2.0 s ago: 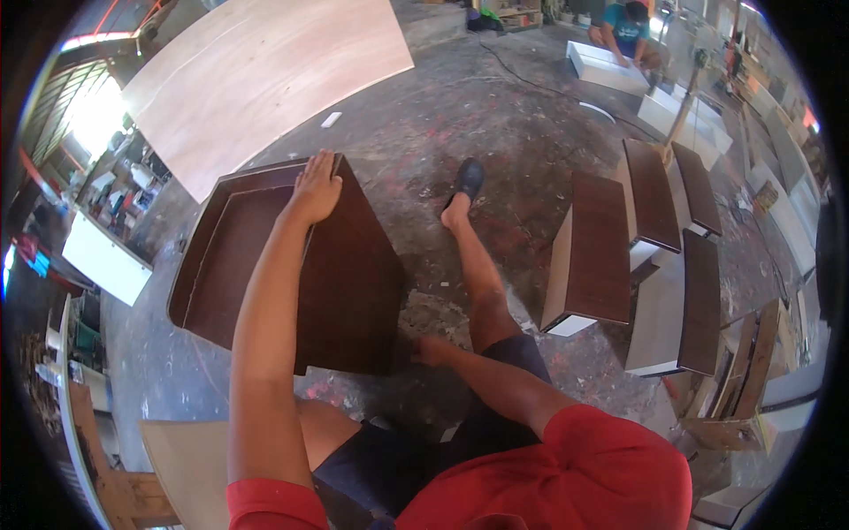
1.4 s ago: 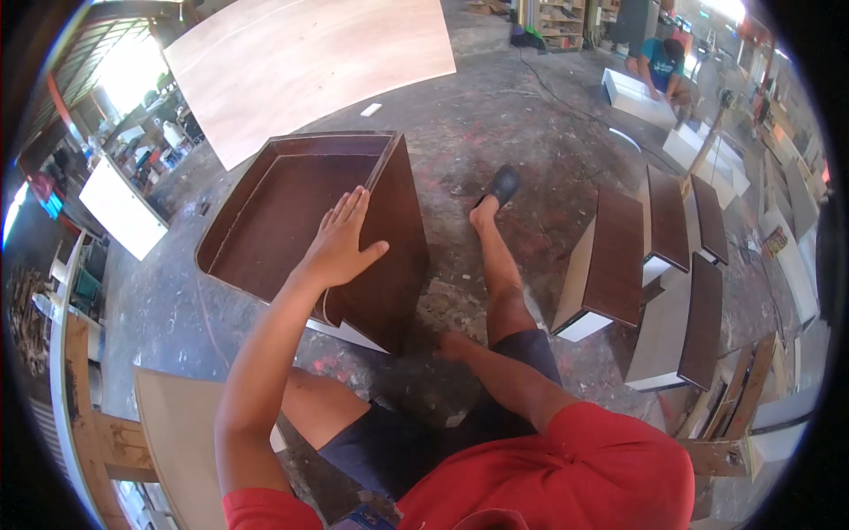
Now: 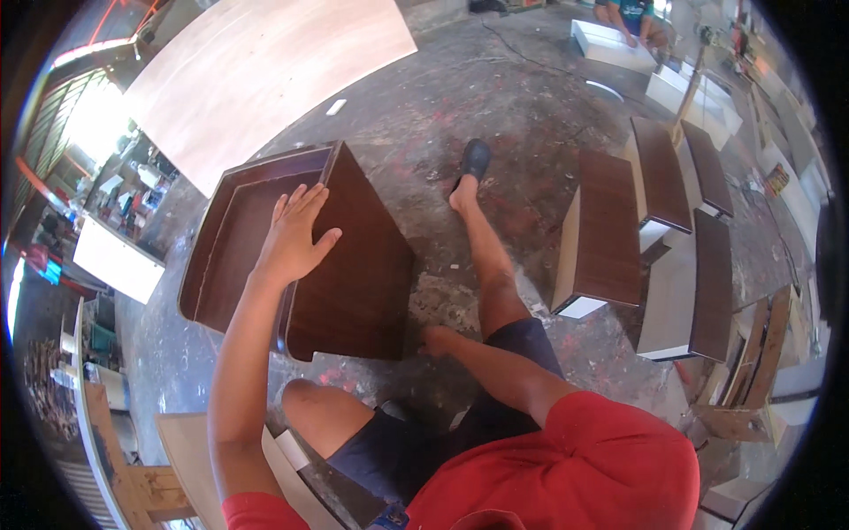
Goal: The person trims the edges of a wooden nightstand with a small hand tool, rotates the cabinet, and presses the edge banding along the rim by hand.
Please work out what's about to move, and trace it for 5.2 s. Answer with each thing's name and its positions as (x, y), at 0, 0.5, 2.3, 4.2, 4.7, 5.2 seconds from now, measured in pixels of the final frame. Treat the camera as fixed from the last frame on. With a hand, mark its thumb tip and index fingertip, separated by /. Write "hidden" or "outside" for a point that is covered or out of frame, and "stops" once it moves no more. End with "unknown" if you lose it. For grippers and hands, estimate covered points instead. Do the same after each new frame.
left hand: (335, 231)/(323, 188) (352, 184)/(332, 147) (278, 127)/(263, 114) (341, 136)/(340, 134) (343, 132)/(344, 132) (351, 131)/(349, 132)

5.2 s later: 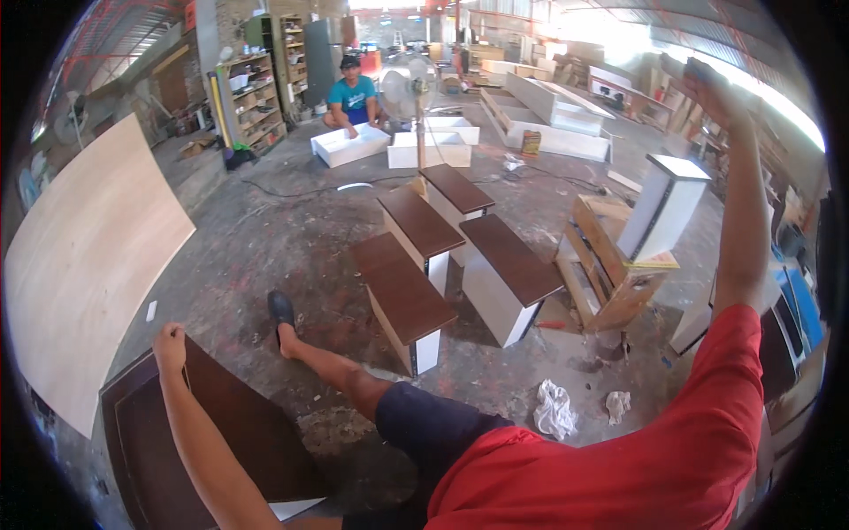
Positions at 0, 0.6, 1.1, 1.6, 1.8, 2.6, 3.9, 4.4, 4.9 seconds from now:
small blue trimming tool: (696, 70) (699, 68) (589, 21) (422, 101) (372, 152) (184, 268) (226, 269) (283, 365) (341, 435)
left hand: (178, 325)/(176, 326) (179, 327)/(177, 328) (174, 329)/(173, 329) (181, 327)/(179, 329) (179, 327)/(179, 329) (192, 322)/(185, 327) (171, 317)/(174, 315) (238, 324)/(246, 302) (327, 475)/(315, 453)
right hand: (708, 64)/(678, 60) (699, 57)/(672, 56) (571, 5)/(550, 18) (408, 93)/(400, 110) (361, 145)/(358, 158) (176, 259)/(180, 271) (215, 268)/(228, 273) (355, 445)/(348, 437) (336, 434)/(342, 431)

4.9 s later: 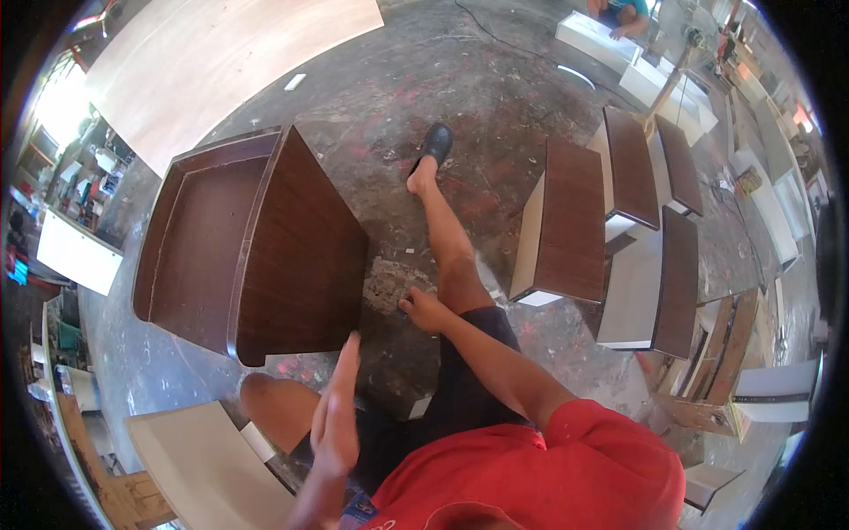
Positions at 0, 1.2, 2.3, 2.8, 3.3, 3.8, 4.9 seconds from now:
left hand: (354, 381)/(361, 343) (438, 151)/(440, 138) (397, 332)/(396, 335) (428, 327)/(443, 308) (363, 325)/(349, 285) (341, 317)/(326, 278) (274, 261)/(239, 239)
right hand: (401, 302)/(408, 300) (402, 298)/(409, 294) (396, 315)/(395, 312) (396, 320)/(395, 317) (396, 318)/(395, 315) (396, 321)/(395, 319) (400, 324)/(397, 317)

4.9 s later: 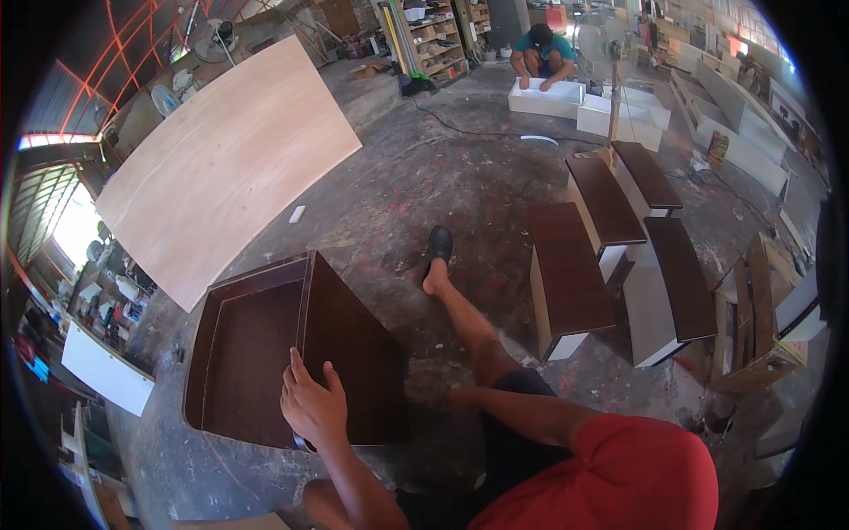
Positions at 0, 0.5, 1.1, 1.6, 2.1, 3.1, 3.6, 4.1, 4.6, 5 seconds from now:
left hand: (324, 366)/(291, 352) (328, 363)/(294, 348) (326, 364)/(293, 350) (340, 352)/(305, 336) (329, 363)/(294, 348) (328, 368)/(290, 351) (329, 369)/(294, 352) (310, 403)/(297, 382) (313, 448)/(287, 432) (304, 457)/(275, 440)

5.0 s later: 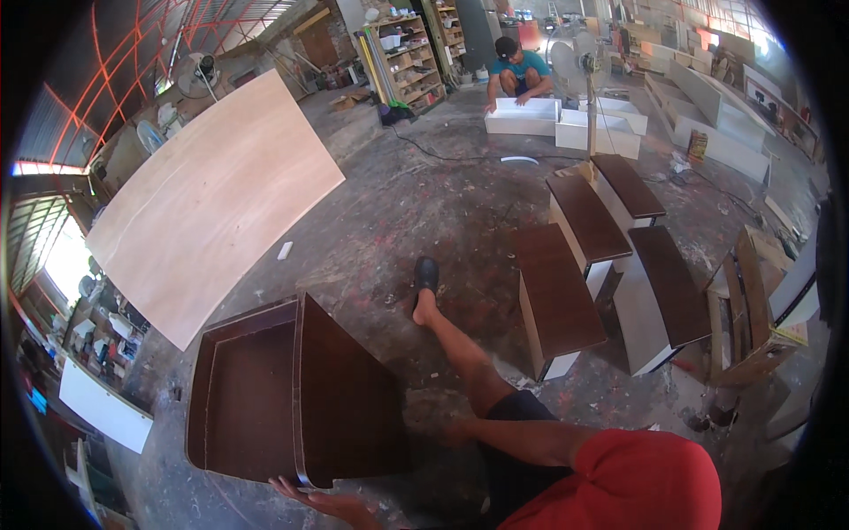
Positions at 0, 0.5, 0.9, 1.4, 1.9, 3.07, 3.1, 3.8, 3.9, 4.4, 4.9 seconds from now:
dark brown wooden nightstand: (295, 395) (295, 395) (295, 395) (295, 395) (295, 395) (295, 395) (295, 395) (235, 467) (238, 472) (247, 485) (270, 450)
small blue trimming tool: hidden hidden hidden hidden hidden hidden hidden hidden hidden (383, 466) (284, 470)
left hand: (310, 493)/(280, 477) (261, 505)/(239, 500) (240, 480)/(225, 475) (222, 471)/(208, 466) (195, 460)/(183, 451) (204, 447)/(182, 445) (204, 450)/(181, 450) (233, 463)/(225, 452) (238, 466)/(232, 459) (235, 471)/(240, 461) (244, 468)/(253, 453)
right hand: (440, 443)/(438, 440) (434, 463)/(435, 457) (450, 446)/(453, 442) (455, 443)/(453, 435) (452, 441)/(452, 433) (452, 438)/(452, 431) (451, 439)/(451, 431) (469, 427)/(465, 422) (464, 429)/(460, 423) (385, 465)/(382, 456) (291, 472)/(289, 460)

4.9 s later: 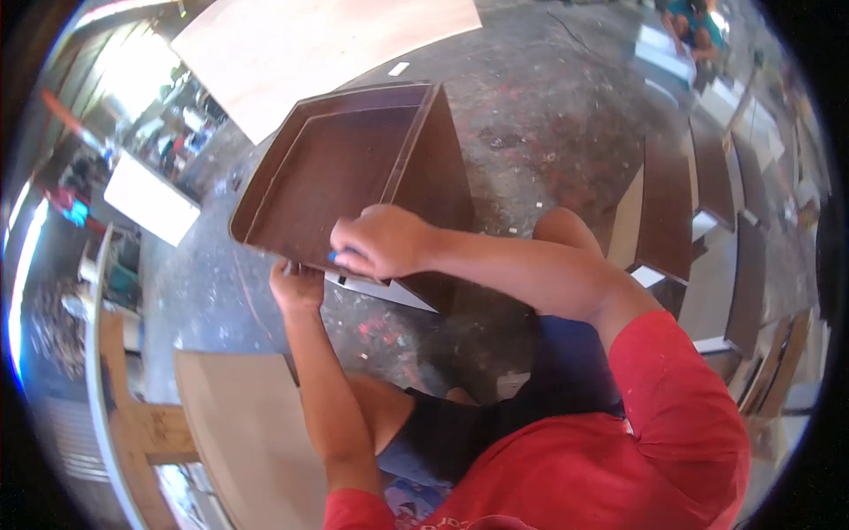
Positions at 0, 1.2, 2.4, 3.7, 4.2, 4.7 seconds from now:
dark brown wooden nightstand: (361, 192) (376, 156) (405, 152) (431, 193) (421, 204) (422, 200)
small blue trimming tool: (334, 256) (389, 40) (488, 27) (563, 214) (524, 234) (519, 239)
left hand: (280, 256)/(297, 242) (442, 214)/(407, 204) (395, 192)/(378, 200) (378, 210)/(369, 212) (363, 214)/(356, 225) (366, 218)/(357, 229)
right hand: (342, 260)/(345, 245) (386, 35)/(392, 33) (487, 20)/(493, 23) (568, 210)/(567, 214) (521, 227)/(531, 224) (518, 240)/(522, 230)

